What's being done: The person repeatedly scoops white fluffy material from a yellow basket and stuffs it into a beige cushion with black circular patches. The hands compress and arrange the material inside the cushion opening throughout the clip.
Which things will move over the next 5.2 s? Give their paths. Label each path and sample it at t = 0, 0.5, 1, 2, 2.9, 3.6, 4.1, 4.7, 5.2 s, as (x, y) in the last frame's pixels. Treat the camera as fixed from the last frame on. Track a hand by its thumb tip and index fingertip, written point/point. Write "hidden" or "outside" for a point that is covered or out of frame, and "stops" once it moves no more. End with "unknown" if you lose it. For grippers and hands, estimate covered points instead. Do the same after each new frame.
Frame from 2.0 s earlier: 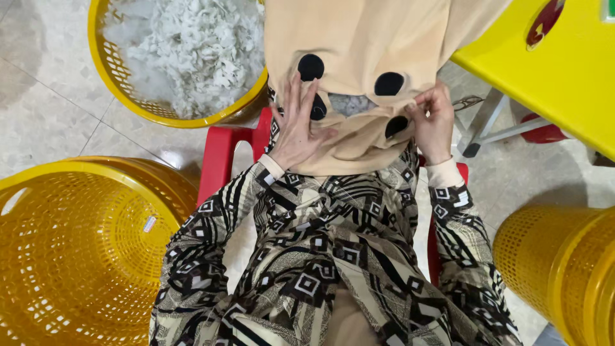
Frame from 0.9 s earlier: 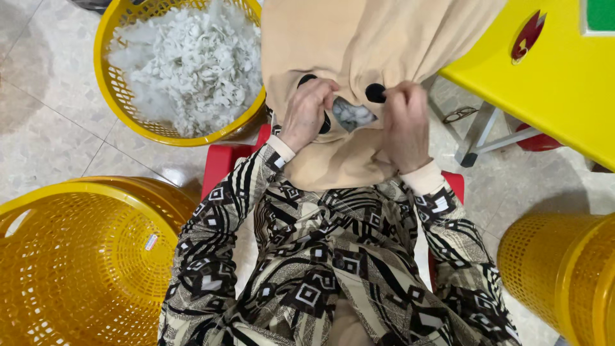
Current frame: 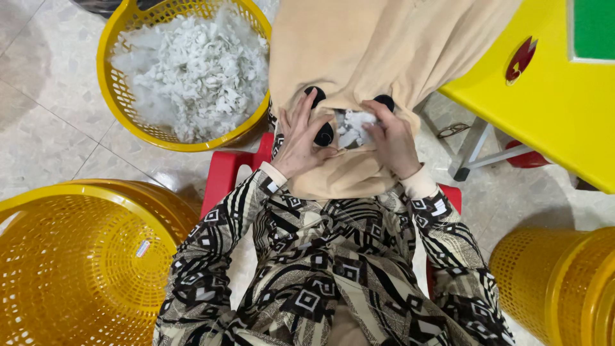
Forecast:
beige cushion with black circular patches: (361, 83) (366, 84) (364, 67) (362, 45) (364, 57) (372, 74) (365, 67) (373, 43) (360, 65)
tuft of white stuffing: (359, 121) (352, 128) (354, 125) (363, 94) hidden hidden hidden hidden hidden
left hand: (334, 156)/(331, 116) (336, 135)/(342, 128) (331, 132)/(327, 124) (190, 68)/(159, 59) (327, 119)/(308, 73) (330, 140)/(333, 131) (349, 129)/(343, 92) (163, 47)/(151, 37) (259, 92)/(256, 75)
right hand: (370, 128)/(367, 106) (367, 127)/(357, 102) (380, 120)/(372, 108) (363, 91)/(358, 76) (352, 102)/(347, 94) (359, 128)/(353, 105) (361, 122)/(365, 89) (251, 60)/(246, 52) (342, 88)/(337, 78)

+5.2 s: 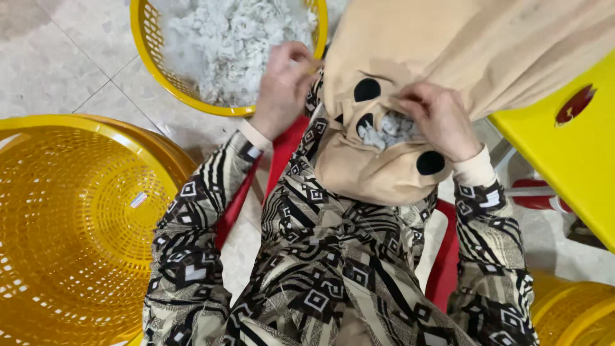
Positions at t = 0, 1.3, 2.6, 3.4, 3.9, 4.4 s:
beige cushion with black circular patches: (428, 82) (421, 111) (427, 85) (433, 91) (434, 85) (435, 63)
tuft of white stuffing: hidden hidden hidden hidden (396, 130) (295, 10)
left hand: (311, 81)/(315, 64) (377, 133)/(381, 125) (370, 159)/(374, 92) (358, 184)/(367, 111) stops
right hand: (401, 100)/(399, 89) (393, 166)/(415, 130) (369, 176)/(369, 158) (418, 120)/(411, 108) (406, 139)/(398, 125) (292, 29)/outside

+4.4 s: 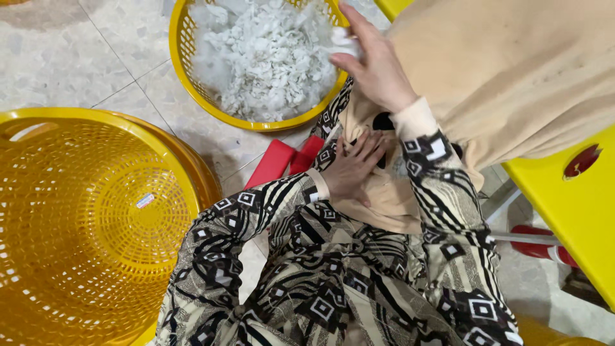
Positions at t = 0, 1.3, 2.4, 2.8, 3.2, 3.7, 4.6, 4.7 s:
beige cushion with black circular patches: (452, 106) (453, 130) (448, 122) (433, 133) (430, 140) (434, 137) (429, 137) (428, 137)
tuft of white stuffing: hidden hidden hidden hidden (410, 173) (332, 87) hidden hidden
left hand: (367, 211)/(384, 142) (379, 198)/(392, 141) (389, 195)/(396, 142) (401, 172)/(412, 160) (401, 173)/(409, 168) (325, 91)/(329, 85) (411, 200)/(405, 189) (410, 199)/(406, 192)
right hand: (336, 58)/(344, 12) (451, 163)/(445, 152) (373, 110)/(399, 50) (411, 214)/(449, 177) (405, 218)/(443, 184) (407, 216)/(441, 184) (460, 202)/(477, 209) (458, 203)/(465, 211)

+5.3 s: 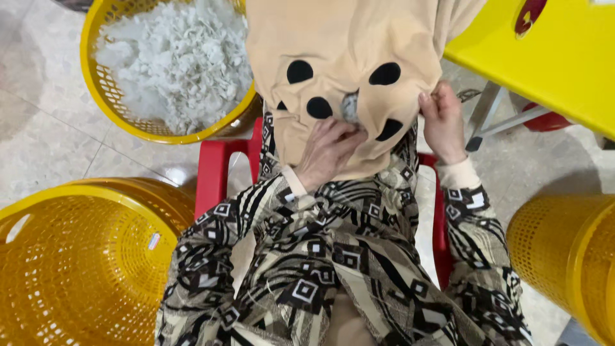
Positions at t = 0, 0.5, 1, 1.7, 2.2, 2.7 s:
left hand: (361, 146)/(365, 134) (360, 159)/(373, 146) (358, 162)/(367, 152) (360, 146)/(347, 126) (367, 133)/(357, 123) (337, 118)/(339, 110)
right hand: (426, 91)/(426, 87) (388, 117)/(392, 114) (409, 104)/(408, 103) (378, 121)/(385, 98) (374, 124)/(378, 108) (370, 138)/(392, 98)

